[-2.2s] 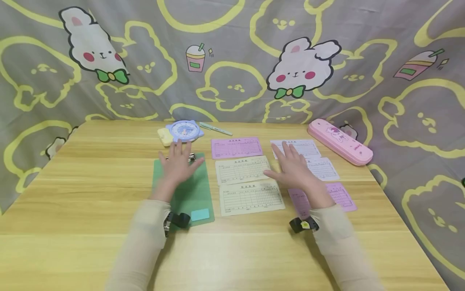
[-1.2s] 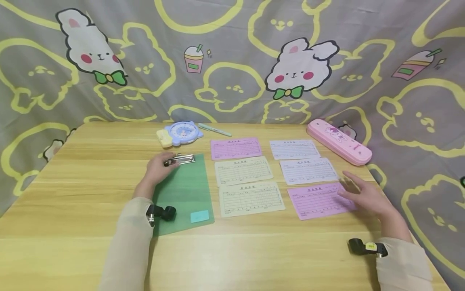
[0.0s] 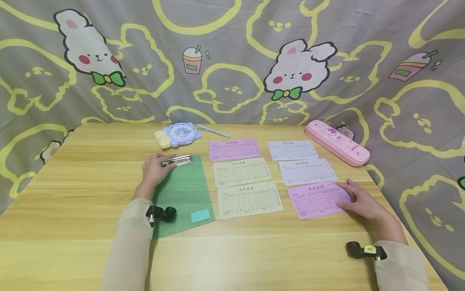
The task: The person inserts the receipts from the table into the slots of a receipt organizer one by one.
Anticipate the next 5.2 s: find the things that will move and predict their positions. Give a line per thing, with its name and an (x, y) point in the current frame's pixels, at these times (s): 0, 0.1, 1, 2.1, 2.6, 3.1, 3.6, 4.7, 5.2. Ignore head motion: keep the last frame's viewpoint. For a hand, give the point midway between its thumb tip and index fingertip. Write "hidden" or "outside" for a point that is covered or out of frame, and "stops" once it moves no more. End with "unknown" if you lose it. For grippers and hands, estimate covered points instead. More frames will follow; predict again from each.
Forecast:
pink receipt: (320, 200) (321, 199) (323, 196) (246, 161) (207, 169) (187, 176) (183, 174) (181, 169) (181, 169)
right hand: (339, 196) (340, 195) (347, 188) (272, 154) (230, 162) (207, 169) (199, 171) (196, 166) (196, 165)

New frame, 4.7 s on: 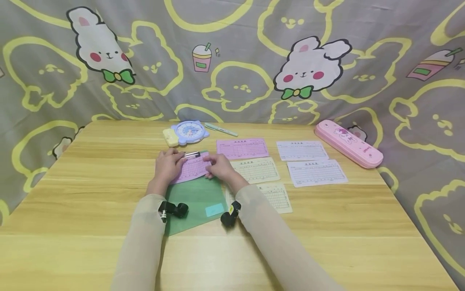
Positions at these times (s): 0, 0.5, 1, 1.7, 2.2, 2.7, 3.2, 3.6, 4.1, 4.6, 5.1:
yellow receipt: (274, 197) (274, 197) (274, 197) (274, 197) (274, 197) (274, 197) (274, 197) (257, 199) (258, 199) (257, 200) (265, 196)
right hand: (204, 165) (204, 164) (205, 163) (206, 164) (220, 167) (263, 176) (282, 189) (279, 195) (279, 196) (280, 191) (288, 183)

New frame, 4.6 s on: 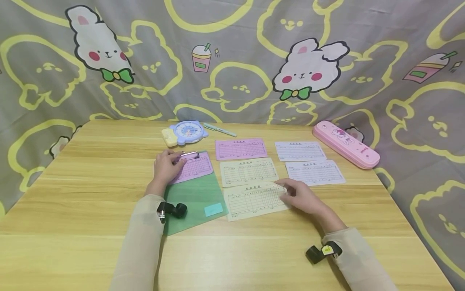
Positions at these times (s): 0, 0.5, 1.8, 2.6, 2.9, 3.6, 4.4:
green clipboard: (193, 189) (193, 189) (192, 203) (193, 198) (193, 194) (193, 192) (193, 190)
yellow receipt: (256, 200) (264, 195) (217, 178) (192, 178) (189, 175) (188, 173) (186, 171)
right hand: (279, 191) (286, 183) (240, 167) (211, 170) (208, 170) (205, 167) (205, 165)

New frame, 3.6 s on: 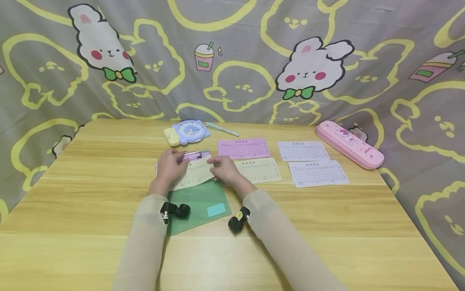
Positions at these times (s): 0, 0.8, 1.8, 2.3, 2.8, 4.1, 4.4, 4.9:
right hand: (208, 167) (208, 165) (207, 164) (206, 162) (206, 161) (207, 161) (207, 160) (219, 155)

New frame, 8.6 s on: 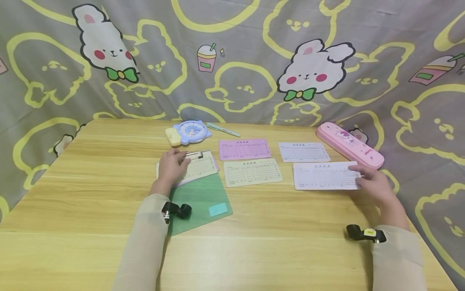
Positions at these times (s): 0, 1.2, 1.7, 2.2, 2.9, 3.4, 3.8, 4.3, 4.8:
green clipboard: (196, 189) (196, 190) (197, 200) (196, 195) (196, 191) stops
white receipt: (326, 175) (235, 168) (207, 175) (196, 175) (194, 173) (192, 173) stops
right hand: (355, 175) (256, 160) (229, 166) (216, 167) (211, 166) (208, 165) (209, 163) stops

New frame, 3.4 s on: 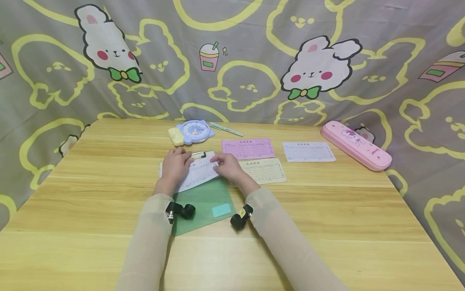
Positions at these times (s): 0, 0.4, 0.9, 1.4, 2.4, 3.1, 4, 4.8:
right hand: (211, 166) (211, 163) (211, 162) (211, 161) (224, 157) (272, 157) (276, 166) (278, 166)

